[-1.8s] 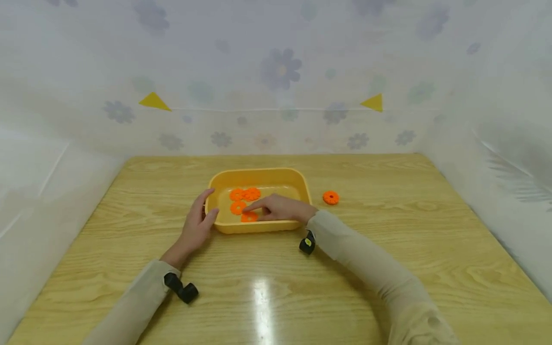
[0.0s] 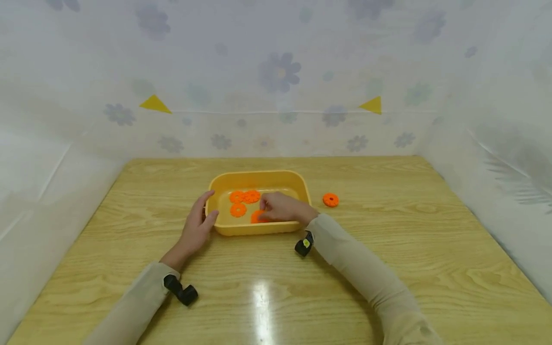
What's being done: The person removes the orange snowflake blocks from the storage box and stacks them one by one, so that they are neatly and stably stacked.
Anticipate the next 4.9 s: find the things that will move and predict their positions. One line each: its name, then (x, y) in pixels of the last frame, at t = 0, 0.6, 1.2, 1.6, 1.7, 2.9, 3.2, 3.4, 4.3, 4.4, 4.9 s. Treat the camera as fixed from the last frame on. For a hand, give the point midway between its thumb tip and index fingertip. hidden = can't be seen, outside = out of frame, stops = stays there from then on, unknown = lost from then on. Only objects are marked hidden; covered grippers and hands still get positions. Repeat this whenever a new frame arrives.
orange snowflake block: (258, 218) (258, 216) (256, 211) (258, 198) (261, 194) (294, 183) (305, 184) (312, 184) (328, 194) stops
right hand: (262, 215) (264, 215) (261, 207) (264, 195) (265, 193) (300, 182) (311, 183) (318, 183) (334, 191) stops

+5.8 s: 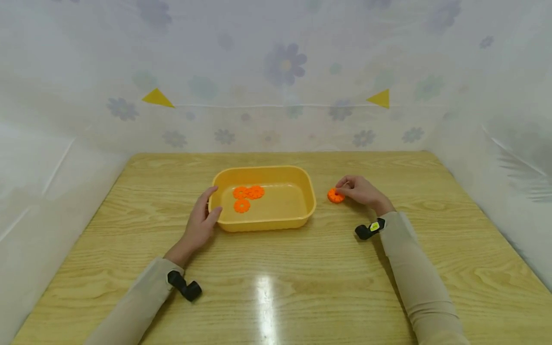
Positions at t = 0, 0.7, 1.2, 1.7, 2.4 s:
right hand: (339, 190) (340, 186) (336, 179) (321, 171) (301, 169)

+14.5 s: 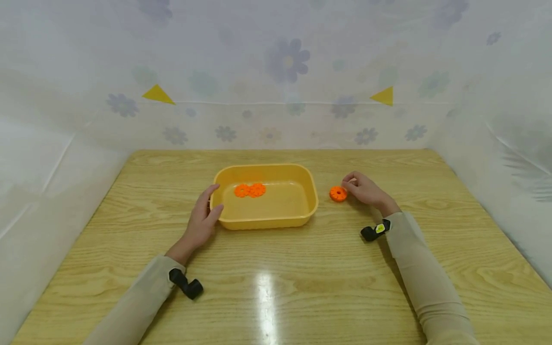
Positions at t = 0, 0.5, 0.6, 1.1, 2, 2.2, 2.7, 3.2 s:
right hand: (346, 183) (352, 174) (350, 174) (340, 170) (320, 163) (313, 165) (305, 164) (294, 162)

